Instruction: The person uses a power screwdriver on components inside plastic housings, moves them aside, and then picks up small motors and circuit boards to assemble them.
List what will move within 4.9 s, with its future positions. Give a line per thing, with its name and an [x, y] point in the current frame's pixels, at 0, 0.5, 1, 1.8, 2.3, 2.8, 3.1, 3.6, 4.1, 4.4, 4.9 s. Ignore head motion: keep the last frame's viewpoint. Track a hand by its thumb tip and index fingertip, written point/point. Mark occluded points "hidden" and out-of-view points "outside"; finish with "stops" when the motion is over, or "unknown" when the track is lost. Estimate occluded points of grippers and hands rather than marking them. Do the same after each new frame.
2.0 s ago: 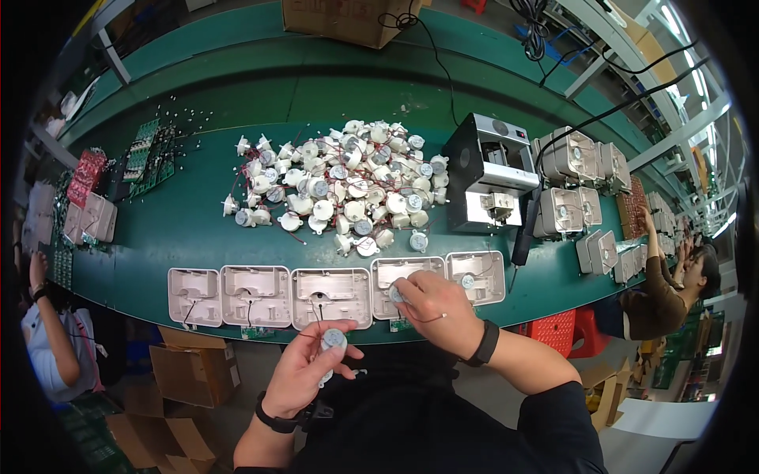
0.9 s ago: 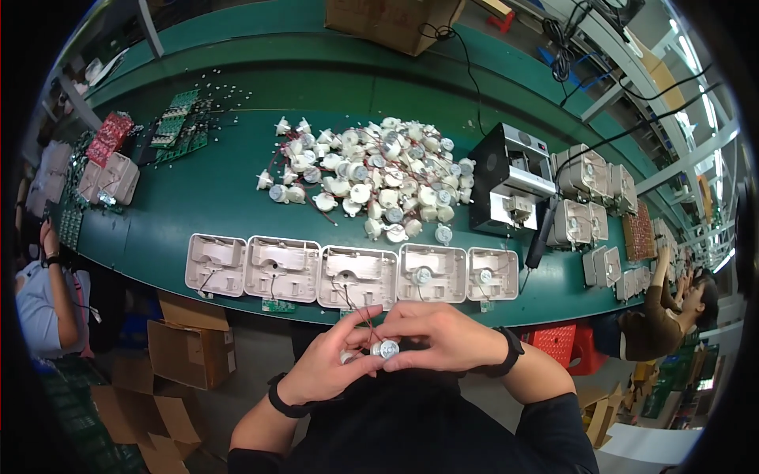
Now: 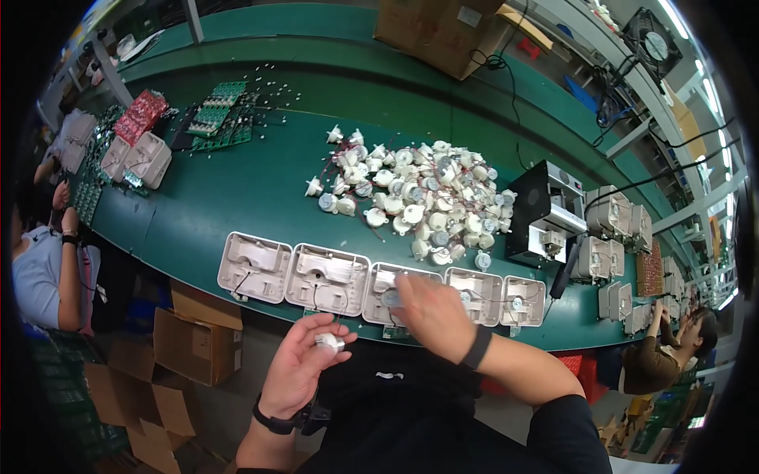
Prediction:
small round motor: [330, 344] [342, 348] [361, 337] [307, 287] [317, 287] stops
small round motor: hidden hidden hidden hidden [425, 182] [507, 142] [428, 271] [369, 310] [242, 278] [232, 272] [236, 264]
left hand: [332, 350]/[333, 321] [354, 358]/[354, 331] [363, 350]/[362, 319] [307, 300]/[308, 279] [318, 295]/[323, 278] [320, 288]/[314, 251] [397, 325]/[379, 280] [376, 328]/[365, 290] [247, 286]/[241, 267] [232, 282]/[228, 264] [236, 279]/[232, 249]
right hand: [396, 312]/[401, 295] [365, 312]/[361, 317] [366, 310]/[363, 315] [419, 238]/[415, 225] [419, 194]/[426, 183] [502, 163]/[501, 143] [437, 279]/[428, 249] [375, 309]/[364, 305] [459, 307]/[456, 289] [561, 264]/[567, 257] [569, 252]/[582, 246]

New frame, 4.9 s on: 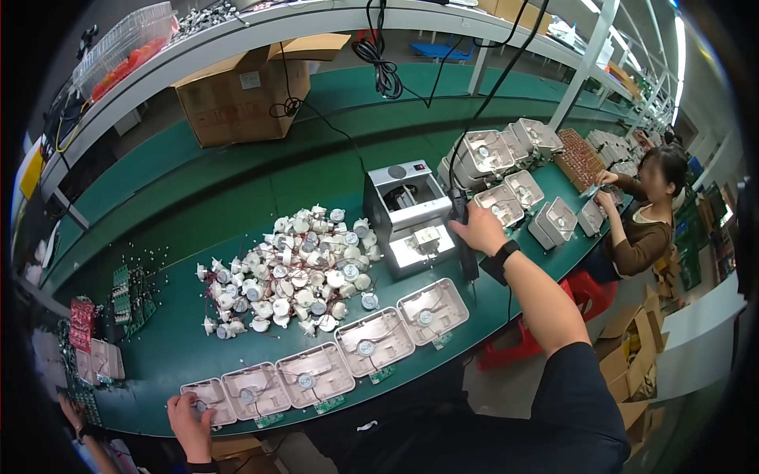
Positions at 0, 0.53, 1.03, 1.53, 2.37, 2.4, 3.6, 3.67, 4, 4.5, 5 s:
black power screwdriver: [464, 235] [507, 217] [488, 231] [512, 271] [504, 271] [504, 269] [481, 204] [499, 212] [505, 244] [490, 245] [480, 206]
white plastic housing: [209, 403] [203, 406] [205, 407] [222, 409] [221, 408] [221, 408] [243, 393] [242, 394] [241, 393] [241, 392] [261, 382]
white plastic housing: [256, 391] [256, 391] [256, 391] [256, 391] [256, 391] [256, 391] [256, 391] [256, 391] [256, 391] [256, 391] [322, 361]
white plastic housing: [315, 374] [315, 374] [315, 374] [315, 374] [315, 374] [315, 374] [315, 374] [315, 374] [315, 374] [315, 374] [390, 331]
white plastic housing: [375, 341] [375, 341] [375, 341] [375, 341] [375, 341] [375, 341] [375, 341] [375, 341] [375, 341] [375, 341] [442, 294]
white plastic housing: [433, 310] [433, 310] [433, 310] [433, 310] [433, 310] [433, 310] [433, 310] [433, 310] [433, 310] [433, 310] [473, 262]
small round motor: [365, 348] [365, 348] [365, 348] [365, 348] [365, 348] [365, 348] [365, 348] [365, 348] [365, 348] [365, 348] [435, 299]
small round motor: [305, 382] [305, 382] [305, 382] [305, 382] [305, 382] [305, 382] [305, 382] [305, 382] [305, 382] [305, 382] [379, 340]
small round motor: [247, 397] [247, 397] [247, 397] [247, 397] [247, 397] [247, 397] [247, 397] [247, 397] [247, 397] [247, 397] [310, 367]
small round motor: [200, 408] [196, 409] [198, 412] [212, 413] [212, 413] [212, 413] [233, 398] [232, 399] [231, 397] [232, 396] [251, 386]
left hand: [209, 418]/[190, 399] [192, 413]/[181, 400] [195, 414]/[184, 405] [210, 414]/[200, 406] [209, 413]/[202, 407] [209, 413]/[202, 407] [231, 401]/[220, 394] [231, 400]/[220, 394] [230, 399]/[220, 394] [231, 400]/[221, 394] [250, 389]/[236, 384]
right hand: [461, 222]/[471, 206] [513, 190]/[506, 184] [480, 209]/[478, 208] [496, 264]/[503, 251] [484, 265]/[493, 256] [482, 266]/[490, 256] [463, 191]/[466, 191] [481, 199]/[483, 198] [494, 235]/[497, 228] [477, 239]/[481, 234] [466, 194]/[467, 192]

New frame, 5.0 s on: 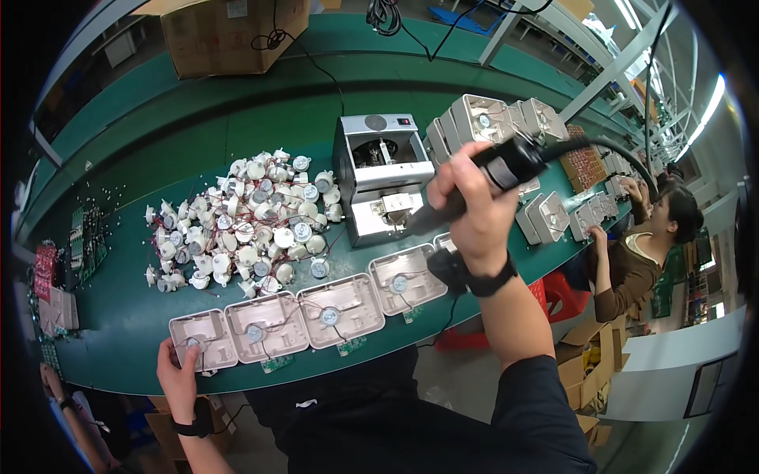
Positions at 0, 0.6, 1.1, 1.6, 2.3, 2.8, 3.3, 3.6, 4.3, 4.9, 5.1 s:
black power screwdriver: [477, 186] [484, 265] [489, 249] [495, 231] [464, 272] [482, 280] [509, 295] [478, 276] [548, 335] [535, 354] [529, 361]
white plastic housing: [203, 341] [203, 340] [207, 341] [220, 337] stops
white plastic housing: [267, 326] [270, 326] [270, 326] [288, 323] stops
white plastic housing: [340, 310] [346, 309] [346, 309] [360, 306] stops
white plastic housing: [408, 278] [412, 279] [412, 279] [425, 278] stops
white plastic housing: [452, 246] [480, 247] stops
small round motor: [398, 283] [405, 283] [405, 283] [418, 282] stops
small round motor: [328, 316] [335, 315] [335, 315] [349, 311] stops
small round motor: [254, 332] [257, 331] [257, 331] [275, 328] stops
small round motor: [193, 345] [193, 343] [196, 344] [210, 340] stops
left hand: [191, 349]/[179, 340] [191, 347]/[180, 339] [194, 346]/[182, 339] [208, 344]/[192, 336] [208, 345]/[193, 337] [236, 377]/[211, 362] [397, 355]/[406, 349] [391, 360]/[401, 354] [388, 321]/[406, 321] stops
right hand: [461, 166]/[463, 163] [466, 254]/[474, 242] [462, 230]/[470, 219] [475, 207]/[479, 199] [439, 263]/[451, 249] [464, 279]/[473, 258] [492, 289]/[502, 270] [457, 270]/[466, 256] [588, 359]/[570, 309] [566, 396]/[562, 338] [551, 411]/[556, 353]

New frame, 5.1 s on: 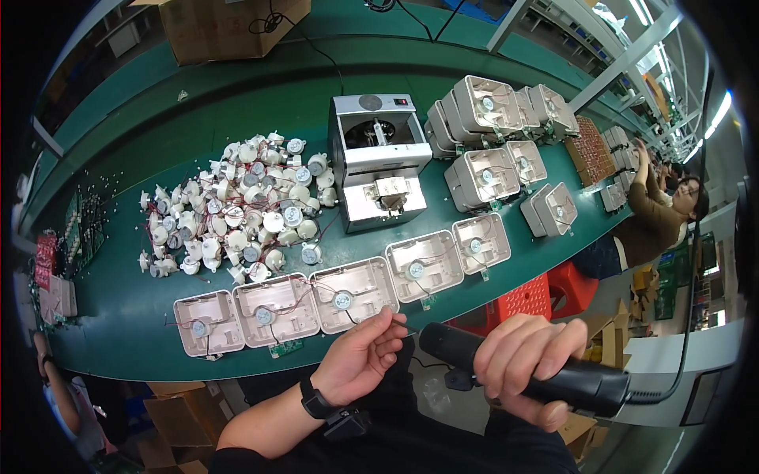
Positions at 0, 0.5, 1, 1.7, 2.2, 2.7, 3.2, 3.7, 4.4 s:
black power screwdriver: [525, 367] [490, 284] [469, 268] [489, 168] [457, 302] [425, 298] [497, 224] [481, 263] [432, 298]
white plastic housing: [209, 324] [209, 324] [212, 325] [222, 323] [223, 324] [223, 323] [233, 322] [255, 318] [255, 320]
white plastic housing: [276, 309] [276, 309] [276, 309] [286, 310] [276, 311] [276, 311] [292, 310] [311, 304] [308, 304]
white plastic housing: [355, 293] [355, 293] [355, 293] [365, 294] [352, 296] [352, 296] [369, 294] [386, 288] [378, 286]
white plastic housing: [425, 264] [425, 264] [425, 264] [432, 266] [415, 263] [415, 263] [429, 267] [441, 253] [433, 251]
small round motor: [342, 300] [342, 300] [342, 300] [353, 300] [341, 302] [341, 302] [358, 299] [376, 293] hidden
small round motor: [263, 315] [263, 315] [263, 315] [274, 315] [264, 316] [264, 316] [280, 315] [299, 309] [297, 309]
small round motor: [198, 328] [198, 328] [198, 328] [207, 328] [207, 328] [206, 328] [217, 328] [234, 324] [234, 325]
left hand: [378, 309]/[398, 319] [317, 368]/[325, 358] [178, 332]/[171, 321] [202, 331]/[193, 321] [205, 329]/[191, 320] [206, 329]/[194, 321] [216, 329]/[203, 324] [239, 325]/[215, 299] [240, 326]/[216, 298]
right hand: [545, 425]/[556, 360] [476, 287]/[484, 257] [446, 263]/[458, 245] [471, 139]/[475, 136] [441, 301]/[449, 269] [391, 298]/[406, 271] [483, 203]/[486, 187] [470, 244]/[472, 226] [396, 298]/[415, 273]

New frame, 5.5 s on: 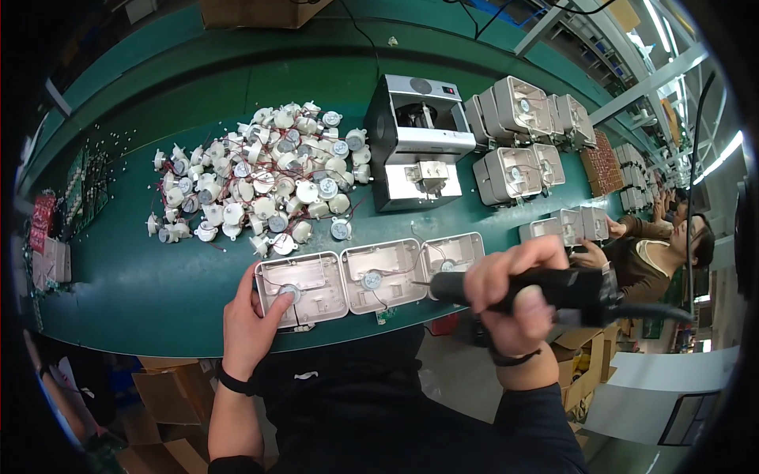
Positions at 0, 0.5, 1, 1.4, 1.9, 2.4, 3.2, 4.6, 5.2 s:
black power screwdriver: [522, 293] [476, 280] [475, 277] [473, 275] [466, 279] [550, 190] [504, 277] [498, 279] [490, 251]
white plastic housing: [301, 290] [309, 290] [310, 290] [310, 291] [310, 291] [338, 286] [359, 287] [394, 273] [394, 274]
white plastic housing: [383, 275] [390, 276] [390, 276] [390, 276] [390, 276] [435, 270] [446, 268] [473, 246] [461, 244]
white plastic housing: [454, 263] [445, 249] [445, 249] [445, 249] [445, 249] [489, 261] hidden [522, 243] hidden
small round motor: [371, 280] [379, 281] [379, 281] [379, 281] [379, 281] [423, 274] [437, 271] hidden hidden
small round motor: [288, 294] [296, 294] [297, 294] [297, 294] [297, 294] [326, 291] [347, 290] [385, 277] [384, 276]
right hand: [525, 294]/[526, 261] [452, 278]/[460, 250] unknown

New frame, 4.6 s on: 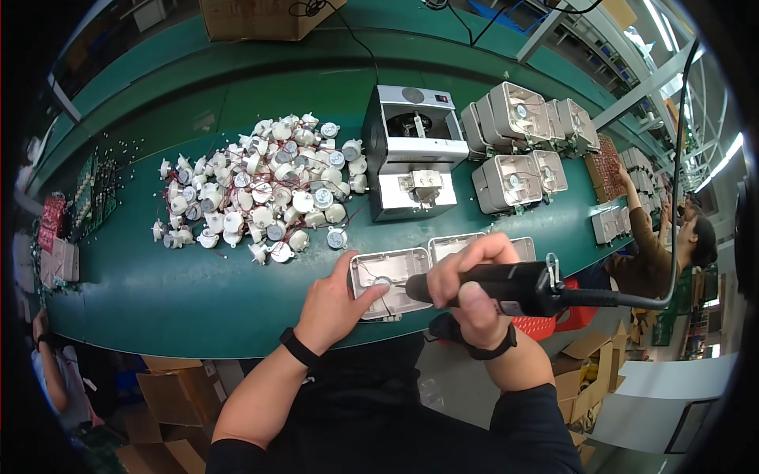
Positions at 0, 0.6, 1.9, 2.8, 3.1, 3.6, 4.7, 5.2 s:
black power screwdriver: [484, 288] [477, 260] [442, 272] [251, 314] [280, 315] [306, 325] [518, 217] [487, 197]
white plastic housing: [391, 282] [392, 283] [396, 280] [398, 278] [448, 273] [522, 229] [559, 236] [559, 236]
white plastic housing: [459, 255] [447, 252] [447, 252] [467, 258] [506, 250] [561, 217] [590, 239] [590, 239]
white plastic housing: [519, 252] hidden [522, 263] [522, 263] [556, 253] [587, 221] [623, 246] [623, 246]
small round motor: hidden hidden hidden [457, 266] [497, 257] [555, 220] hidden hidden
small round motor: [382, 286] [381, 285] hidden [386, 280] [438, 277] [521, 231] hidden hidden
left hand: [384, 289]/[357, 256] [385, 291]/[356, 256] [389, 302]/[359, 252] [304, 355]/[297, 341] [325, 359]/[317, 343] [348, 366]/[342, 346] [227, 315]/[219, 301] [221, 318]/[215, 316]
right hand: [453, 288]/[469, 257] [444, 259]/[453, 237] [394, 272]/[411, 249] [436, 276]/[494, 253] [478, 269]/[526, 243] [543, 229]/[568, 211] [524, 191]/[522, 197] [498, 154]/[490, 163]

